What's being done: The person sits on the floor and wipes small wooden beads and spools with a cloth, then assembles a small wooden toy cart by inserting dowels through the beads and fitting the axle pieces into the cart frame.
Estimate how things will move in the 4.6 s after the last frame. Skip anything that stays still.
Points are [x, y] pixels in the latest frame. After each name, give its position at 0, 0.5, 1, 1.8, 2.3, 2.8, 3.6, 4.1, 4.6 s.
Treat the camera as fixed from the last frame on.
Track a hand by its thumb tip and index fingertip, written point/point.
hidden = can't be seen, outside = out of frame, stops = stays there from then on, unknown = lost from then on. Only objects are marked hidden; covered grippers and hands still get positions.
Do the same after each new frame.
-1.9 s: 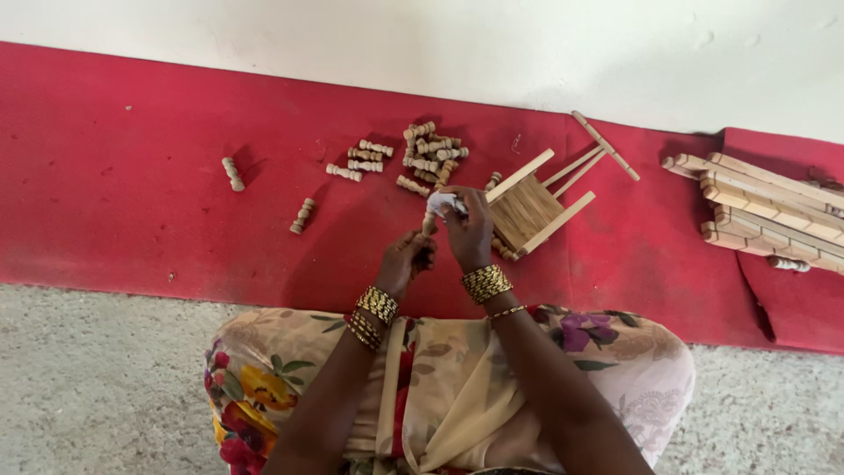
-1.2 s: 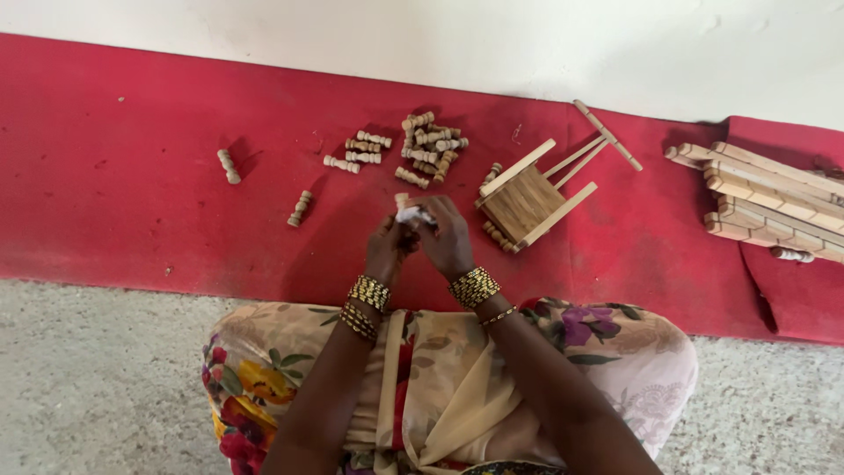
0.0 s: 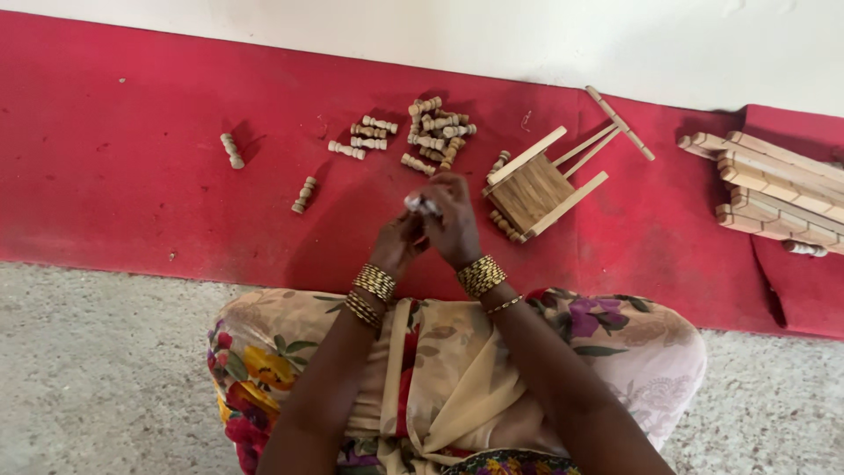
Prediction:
small grey-white cloth: [423, 203] [425, 201] [414, 219] [427, 201] [426, 203] [443, 191] stops
turned wooden spindle: [415, 211] [403, 200] [401, 203] [420, 208] [420, 205] [433, 208] [431, 219] [430, 211] [423, 198]
left hand: [415, 210]/[427, 208] [396, 200]/[407, 199] [391, 205]/[403, 202] [421, 214]/[431, 208] [417, 217]/[423, 207] [429, 217]/[437, 213] [430, 219]/[440, 215] [416, 202]/[430, 205] [415, 201]/[426, 201]
right hand: [424, 209]/[419, 193] [423, 212]/[424, 193] [410, 228]/[409, 209] [429, 209]/[429, 191] [429, 211]/[431, 189] [436, 202]/[439, 197] [439, 197]/[439, 180] [438, 188]/[440, 171] [440, 193]/[445, 178]

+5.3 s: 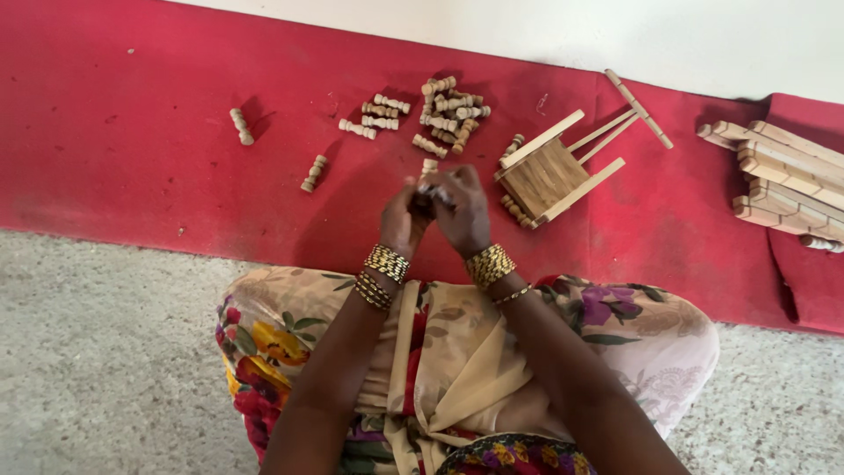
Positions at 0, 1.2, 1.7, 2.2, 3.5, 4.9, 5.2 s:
small grey-white cloth: [437, 193] [463, 178] [455, 170] [473, 171] [464, 176] [471, 145] [421, 167]
turned wooden spindle: [427, 177] [442, 190] [444, 193] [454, 185] [448, 194] [454, 140] [452, 127]
left hand: [409, 177]/[429, 182] [431, 194]/[447, 196] [434, 194]/[442, 183] [445, 192]/[444, 179] [446, 199]/[440, 185] [421, 189]/[424, 177] [383, 186]/[382, 178]
right hand: [433, 190]/[426, 179] [457, 176]/[450, 165] [454, 172]/[453, 159] [473, 166]/[469, 161] [467, 169]/[463, 168] [461, 134]/[479, 121] [412, 160]/[412, 155]

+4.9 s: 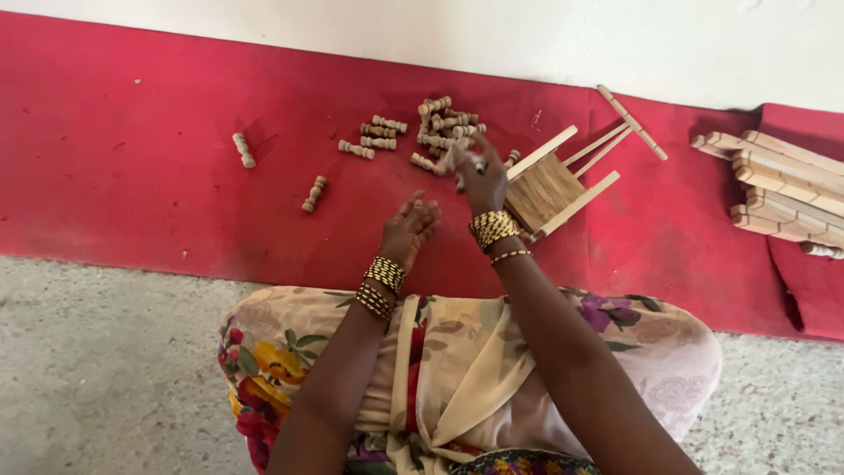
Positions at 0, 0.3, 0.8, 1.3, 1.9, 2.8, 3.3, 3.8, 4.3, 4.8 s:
small grey-white cloth: [468, 161] [420, 184] [310, 208] [399, 210] [434, 215] [453, 200] [437, 214] [430, 195] [434, 205] [436, 200]
turned wooden spindle: [314, 194] [314, 194] [314, 195] [390, 218] [411, 194] [446, 215] [431, 209] [424, 202] stops
left hand: [421, 205]/[424, 194] [384, 203]/[382, 195] [329, 215]/[340, 201] [371, 193]/[395, 199] [405, 202]/[414, 197] [437, 217]/[447, 214] [424, 213]/[436, 208] [418, 205]/[432, 206] [417, 207]/[430, 207] [422, 206]/[437, 205]
right hand: [458, 151]/[475, 138] [410, 178]/[411, 172] [305, 211]/[306, 206] [400, 210]/[392, 204] [432, 220]/[431, 203] [451, 205]/[454, 186] [447, 215]/[434, 195] [428, 216]/[419, 206] [438, 203]/[429, 192] [432, 201]/[437, 185]

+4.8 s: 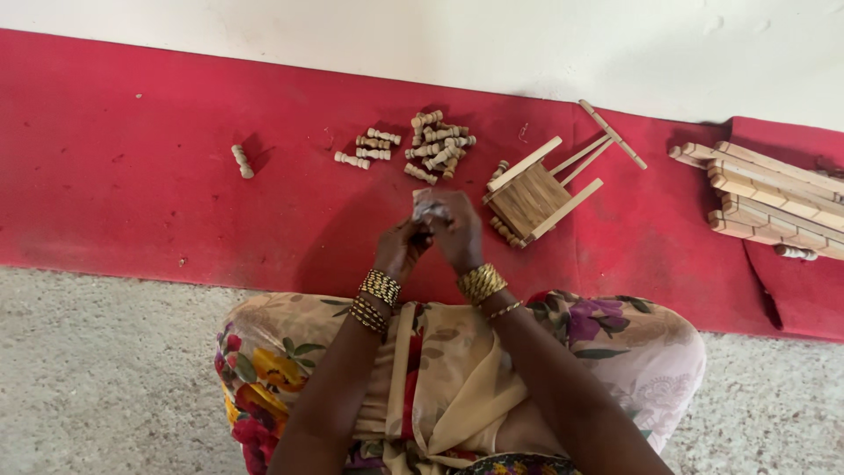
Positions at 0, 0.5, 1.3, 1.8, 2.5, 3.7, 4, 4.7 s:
small grey-white cloth: [429, 208] [438, 205] [446, 199] [429, 216] [421, 223] [428, 210] [435, 211] [441, 201]
right hand: [425, 209]/[429, 194] [438, 206]/[438, 191] [439, 207]/[442, 186] [424, 215]/[424, 201] [414, 227]/[412, 211] [428, 217]/[427, 202] [426, 216]/[434, 198] [437, 207]/[441, 194]

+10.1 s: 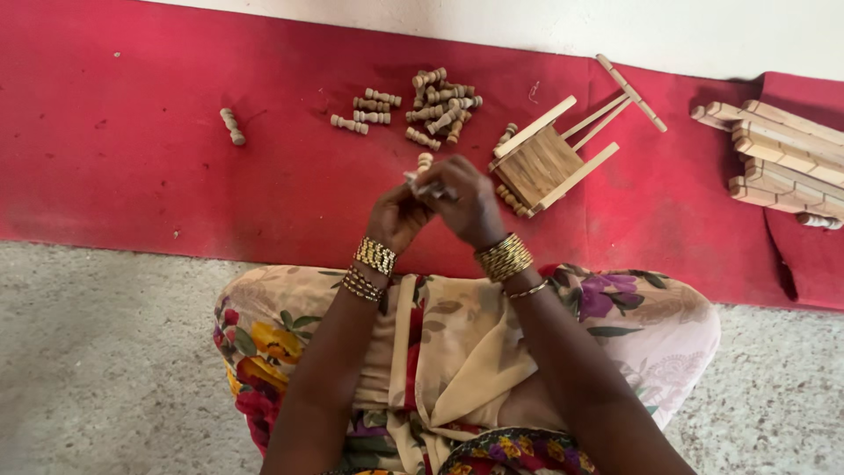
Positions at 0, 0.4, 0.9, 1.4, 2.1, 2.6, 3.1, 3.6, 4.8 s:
small grey-white cloth: [425, 186] [416, 183] [459, 168] [447, 172] [435, 168] [453, 166] [441, 171] [453, 177] [417, 183]
turned wooden spindle: [423, 170] [422, 167] [448, 174] [403, 168] [386, 172] [370, 178] [384, 173] [381, 175] [377, 176]
left hand: [409, 182]/[425, 180] [407, 176]/[424, 172] [440, 190]/[445, 172] [408, 171]/[409, 168] [411, 168]/[406, 178] [382, 168]/[389, 181] [395, 168]/[410, 168] [400, 168]/[410, 164] [389, 179]/[407, 178]
right hand: [416, 189]/[419, 181] [421, 194]/[417, 180] [452, 164]/[453, 152] [454, 171]/[449, 142] [438, 182]/[437, 163] [489, 156]/[476, 152] [471, 146]/[457, 141] [499, 141]/[486, 131] [429, 188]/[427, 161]

